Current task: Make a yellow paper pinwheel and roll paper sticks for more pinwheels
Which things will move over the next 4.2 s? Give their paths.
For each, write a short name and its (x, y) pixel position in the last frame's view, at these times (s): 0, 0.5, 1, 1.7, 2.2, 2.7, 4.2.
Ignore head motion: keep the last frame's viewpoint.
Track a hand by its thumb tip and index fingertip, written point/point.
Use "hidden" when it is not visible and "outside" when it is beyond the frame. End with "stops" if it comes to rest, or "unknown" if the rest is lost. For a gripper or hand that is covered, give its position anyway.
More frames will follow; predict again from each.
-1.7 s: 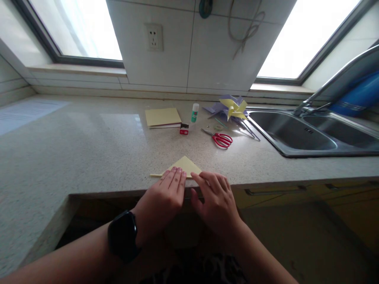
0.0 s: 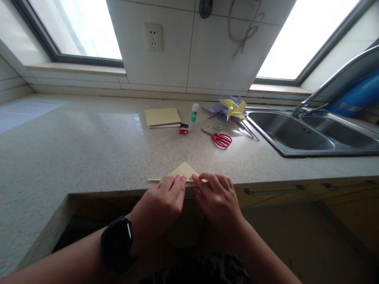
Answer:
yellow paper rolled into a stick: (185, 174) (186, 171) (187, 171) (187, 169) (186, 168) (187, 166) (187, 163)
left hand: (175, 192)/(184, 181) (177, 191)/(185, 175) (179, 189)/(184, 172) (182, 191)/(185, 168) (182, 192)/(184, 172) (184, 190)/(185, 168) (187, 189)/(185, 163)
right hand: (197, 187)/(193, 176) (197, 190)/(195, 169) (199, 189)/(194, 171) (194, 191)/(191, 171) (194, 191)/(191, 170) (191, 191)/(191, 164) (192, 190)/(192, 163)

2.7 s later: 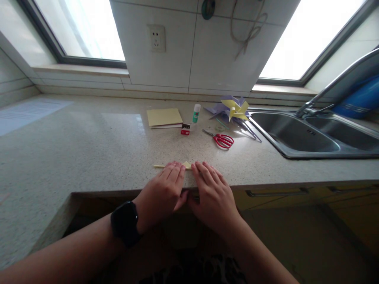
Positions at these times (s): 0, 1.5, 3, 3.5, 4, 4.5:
left hand: (185, 190)/(186, 169) (188, 190)/(186, 164) (185, 192)/(185, 166) (184, 177)/(186, 167) (181, 171)/(181, 172) (180, 174)/(186, 170)
right hand: (192, 191)/(192, 165) (193, 191)/(193, 164) (190, 191)/(193, 164) (193, 173)/(191, 169) (194, 166)/(193, 167) (196, 167)/(196, 170)

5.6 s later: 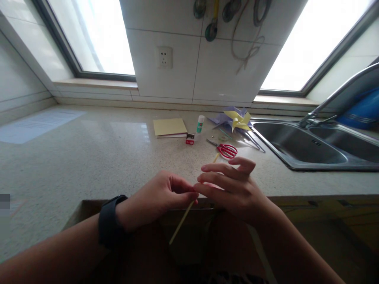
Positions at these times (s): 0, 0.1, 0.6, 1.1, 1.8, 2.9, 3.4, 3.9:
yellow paper rolled into a stick: (195, 197) (194, 197) (196, 199) (195, 203) (201, 198) (198, 200) (192, 182) (195, 147)
left hand: (200, 201)/(198, 205) (201, 202)/(198, 206) (199, 206)/(196, 212) (202, 207)/(199, 212) (204, 209)/(208, 206) (202, 204)/(198, 206) (198, 182)/(192, 186) (199, 146)/(197, 151)
right hand: (207, 187)/(197, 191) (206, 188)/(197, 191) (207, 189)/(203, 194) (206, 196)/(203, 199) (212, 191)/(206, 192) (213, 187)/(202, 184) (228, 139)/(225, 138) (218, 137)/(221, 134)

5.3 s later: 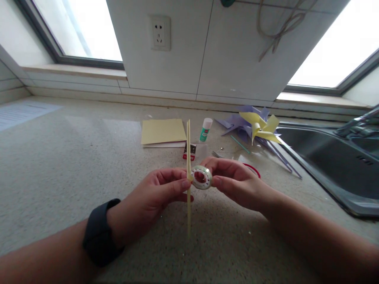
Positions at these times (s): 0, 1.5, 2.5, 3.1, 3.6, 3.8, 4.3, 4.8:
yellow paper rolled into a stick: (189, 180) (189, 182) (191, 183) (196, 187) stops
small roll of clear tape: (201, 177) (201, 181) (202, 177) (207, 184) (210, 183) (207, 185) (205, 190) (206, 190)
left hand: (194, 182)/(199, 183) (193, 182)/(194, 188) (193, 186)/(194, 191) (199, 193)/(196, 201) (198, 194)/(195, 200) (199, 196)/(198, 201) (198, 192)/(195, 197) (198, 192)/(196, 199)
right hand: (211, 181)/(206, 181) (214, 191)/(201, 187) (206, 187)/(203, 192) (213, 189)/(222, 197) (213, 187)/(220, 197) (213, 192)/(214, 200) (207, 191)/(214, 202) (207, 193)/(212, 202)

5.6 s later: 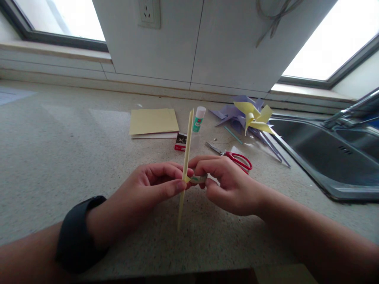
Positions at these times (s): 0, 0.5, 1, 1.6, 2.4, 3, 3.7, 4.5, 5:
left hand: (190, 183)/(187, 190) (186, 181)/(183, 187) (185, 180)/(184, 183) (187, 184)/(184, 190) (189, 184)/(186, 191) (185, 180)/(189, 179) (185, 182)/(188, 180) (187, 188)/(185, 188) (186, 188)/(185, 188)

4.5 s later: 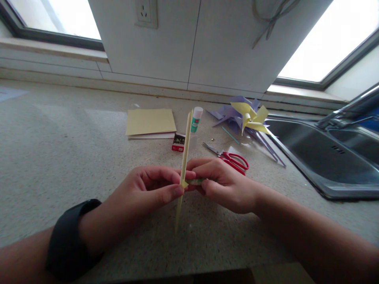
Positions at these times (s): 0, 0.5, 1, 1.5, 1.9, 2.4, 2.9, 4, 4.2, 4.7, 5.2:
yellow paper rolled into a stick: (183, 179) (183, 179) (182, 178) (183, 180) (185, 180) (176, 169) (176, 168) (183, 176) (182, 175) stops
small roll of clear tape: (195, 181) (196, 183) (196, 182) (197, 184) (197, 185) (190, 182) (197, 165) (195, 175) (194, 177) stops
left hand: (184, 188)/(181, 189) (183, 189)/(182, 189) (182, 189)/(181, 188) (183, 189)/(183, 188) (184, 191)/(184, 191) (181, 179)/(181, 177) (181, 178)/(179, 181) (186, 184)/(182, 191) (185, 184)/(182, 191) (185, 181)/(182, 189) (185, 182)/(182, 187)
right hand: (202, 188)/(191, 197) (203, 188)/(194, 198) (202, 186)/(194, 198) (203, 188)/(190, 199) (201, 189)/(191, 202) (196, 192)/(182, 172) (198, 169)/(201, 172) (202, 181)/(195, 190) (200, 181)/(196, 190) (200, 183)/(195, 194) (203, 181)/(187, 189)

